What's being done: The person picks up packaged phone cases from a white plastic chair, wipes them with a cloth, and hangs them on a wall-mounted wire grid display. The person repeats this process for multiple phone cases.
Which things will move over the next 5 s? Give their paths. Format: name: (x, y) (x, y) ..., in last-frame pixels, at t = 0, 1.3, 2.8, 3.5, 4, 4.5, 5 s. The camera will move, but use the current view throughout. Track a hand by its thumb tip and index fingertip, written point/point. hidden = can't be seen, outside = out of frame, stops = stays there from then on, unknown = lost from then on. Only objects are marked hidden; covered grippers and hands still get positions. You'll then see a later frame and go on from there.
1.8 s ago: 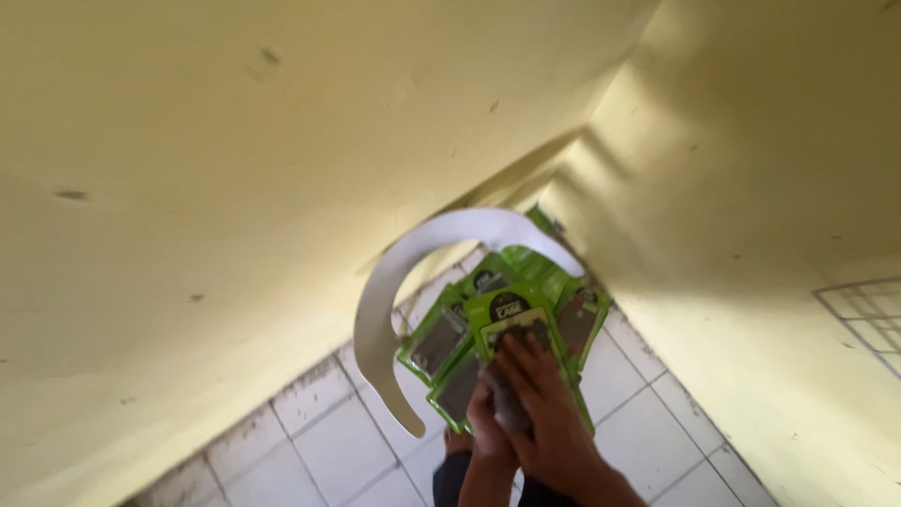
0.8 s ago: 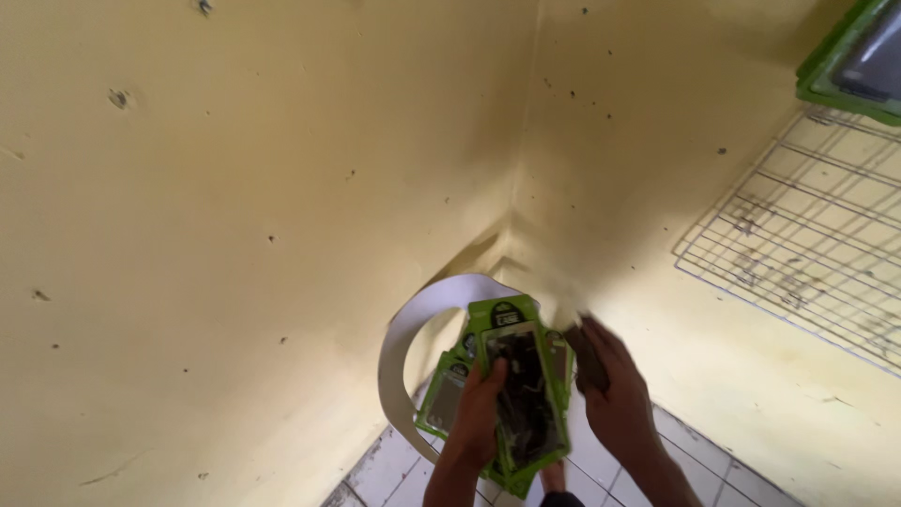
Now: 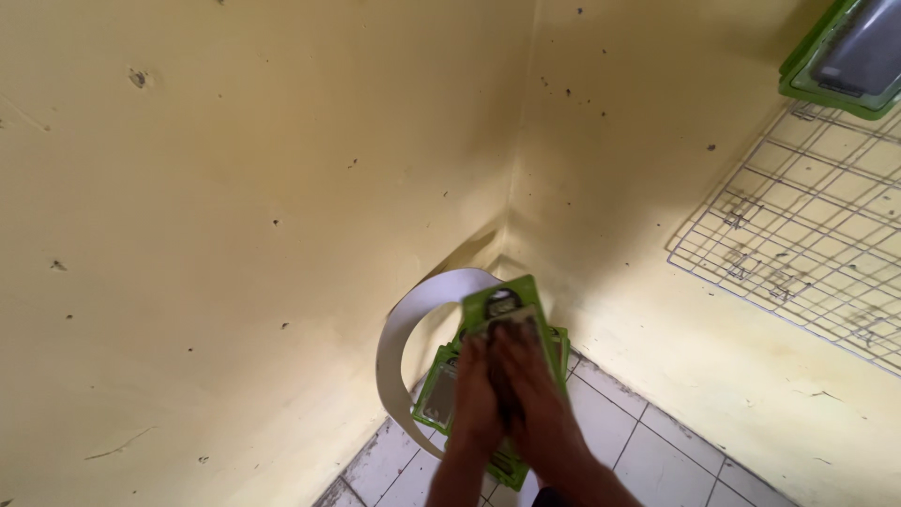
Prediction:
dark brown cloth: (507, 369) (546, 313) (492, 362) (491, 381) stops
black patterned phone case in green package: (515, 369) (494, 390) (487, 431) (494, 414) (645, 418) outside outside
left hand: (472, 336)/(493, 318) (464, 366)/(497, 362) (456, 414)/(477, 409) (467, 401)/(491, 394) (639, 405)/(625, 369) outside outside
right hand: (515, 393)/(498, 344) (532, 338)/(533, 294) (506, 384)/(493, 365) (525, 375)/(521, 365) (664, 413)/(653, 410) outside outside

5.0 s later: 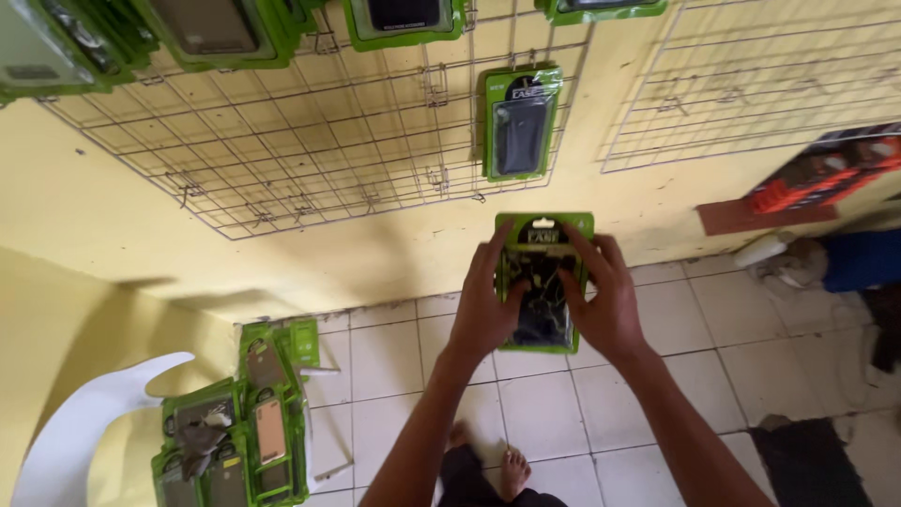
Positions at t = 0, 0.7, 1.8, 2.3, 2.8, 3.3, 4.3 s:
dark brown cloth: (198, 445) (198, 445) (198, 445) (198, 445) (198, 445) (216, 449) outside
black patterned phone case in green package: (541, 284) (524, 155) (545, 138) stops
black phone case in green package: (175, 490) (175, 490) (175, 490) (175, 490) (175, 490) (203, 497) (185, 482)
left hand: (523, 284)/(507, 218) (494, 144)/(478, 81) (461, 347)/(434, 319) outside outside (222, 505)/(190, 502) (167, 494)/(183, 456)
right hand: (565, 273)/(565, 221) (536, 132)/(532, 75) (519, 313)/(513, 274) (337, 446)/(310, 427) (265, 465)/(240, 453) (255, 455)/(232, 445) outside/(87, 502)

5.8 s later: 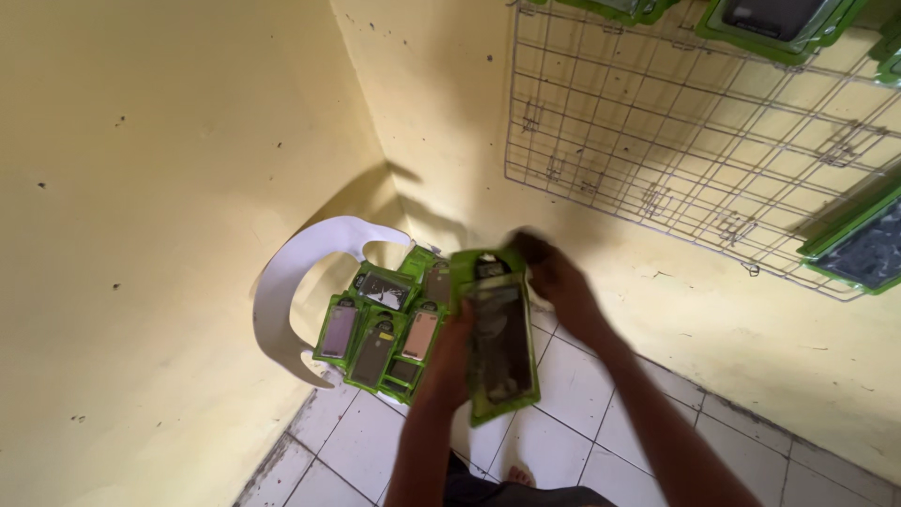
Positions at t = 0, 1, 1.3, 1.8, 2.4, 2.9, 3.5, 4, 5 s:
dark brown cloth: (529, 249) (523, 252) (475, 282) (432, 369) (487, 349) (412, 352) (370, 330) (376, 328) (390, 321)
black phone case in green package: (498, 335) (518, 340) (490, 339) (450, 313) (433, 319) (330, 352) (326, 358) (351, 341) (763, 368)
left hand: (461, 300)/(490, 294) (483, 310)/(524, 306) (455, 312)/(481, 292) (408, 292)/(447, 265) (413, 333)/(415, 310) (336, 367)/(338, 358) (323, 361)/(328, 362) (347, 344)/(354, 346) (740, 372)/(727, 314)
right hand: (535, 267)/(524, 249) (536, 285)/(529, 242) (483, 312)/(459, 276) (457, 393)/(420, 362) (485, 337)/(482, 325) (418, 355)/(423, 356) (389, 350)/(382, 325) (418, 340)/(416, 320) (776, 397)/(780, 386)

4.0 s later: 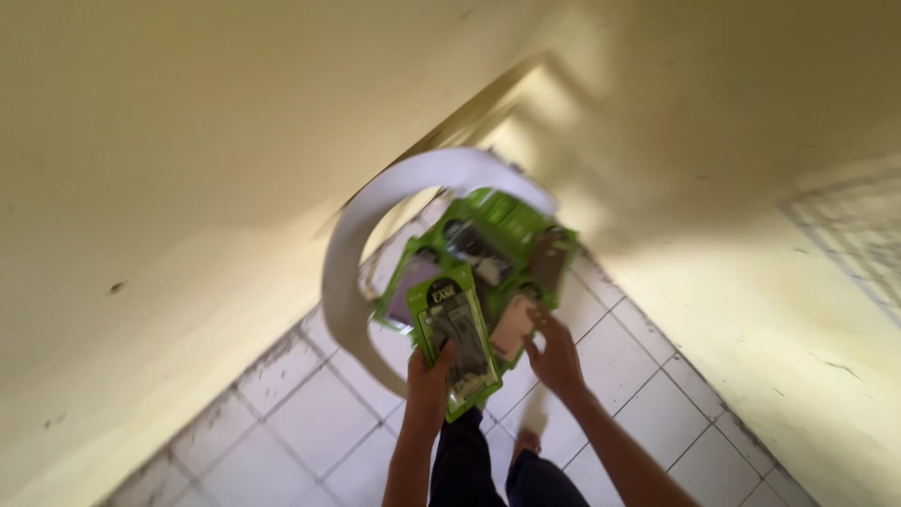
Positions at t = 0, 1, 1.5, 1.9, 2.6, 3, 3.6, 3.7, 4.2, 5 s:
black phone case in green package: (455, 341) outside outside outside outside outside outside outside outside hidden
left hand: (449, 344)/(452, 339) outside outside outside outside outside outside outside outside (413, 431)/(417, 412)
right hand: (522, 337)/(527, 309) outside outside outside outside outside outside outside outside (537, 450)/(531, 426)

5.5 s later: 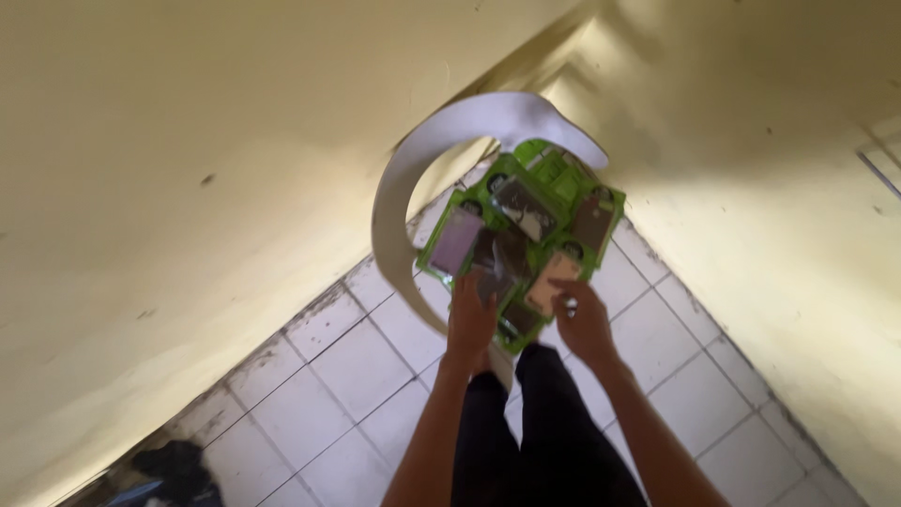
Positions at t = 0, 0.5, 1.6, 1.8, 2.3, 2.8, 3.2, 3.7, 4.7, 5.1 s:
dark brown cloth: (500, 261) (515, 245) (616, 247) (621, 258) (631, 281) (619, 274) (547, 407) (666, 308) (719, 470) (644, 372)
gray phone case in green package with yellow sticker: (486, 289) (486, 289) (486, 289) (506, 276) (519, 301) (602, 358) (584, 337) (677, 399) (635, 372) (653, 429)
left hand: (493, 294)/(480, 267) (522, 264)/(502, 241) (553, 287)/(535, 264) (530, 295)/(502, 257) (531, 294)/(509, 256) (569, 325)/(613, 322) (539, 265)/(614, 234) (611, 314)/(691, 303) (582, 350)/(592, 284) (591, 354)/(667, 347)
right hand: (556, 297)/(551, 281) (552, 258)/(545, 252) (636, 219)/(602, 218) (643, 230)/(604, 232) (661, 258)/(623, 257) (629, 324)/(651, 250) (567, 476)/(565, 418) (705, 325)/(738, 228) (785, 399)/(716, 362) (693, 441)/(684, 385)

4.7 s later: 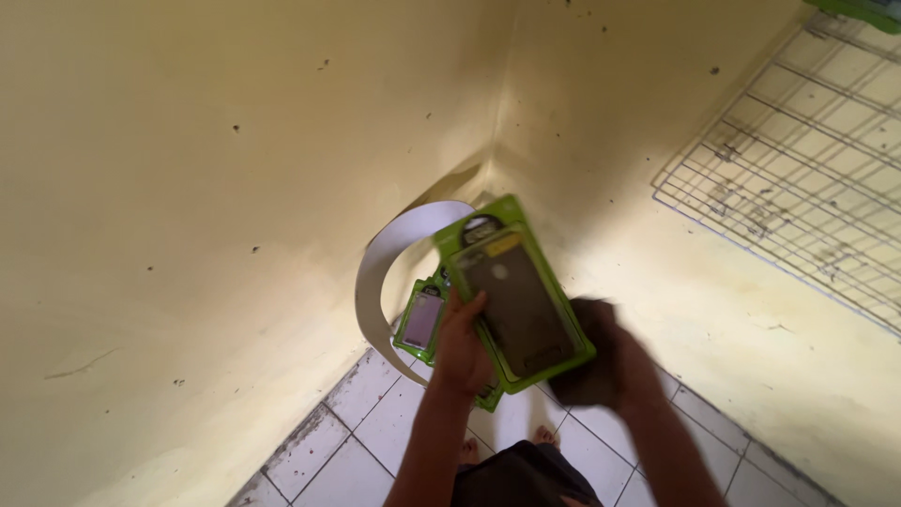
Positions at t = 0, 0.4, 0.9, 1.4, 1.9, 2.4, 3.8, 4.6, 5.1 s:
dark brown cloth: (591, 359) (493, 264) (447, 348) (606, 324) (494, 307) (488, 370) hidden hidden hidden
gray phone case in green package with yellow sticker: (512, 296) (532, 326) (477, 313) (482, 346) (479, 370) (426, 419) outside outside outside
left hand: (483, 294)/(483, 264) (490, 298)/(530, 285) (440, 279)/(468, 265) (465, 315)/(465, 285) (447, 328)/(462, 308) (391, 401)/(406, 395) outside outside outside
right hand: (605, 302)/(572, 301) (546, 316)/(513, 266) (490, 388)/(455, 346) (600, 321)/(599, 309) (541, 326)/(518, 296) (486, 349)/(495, 350) outside outside outside

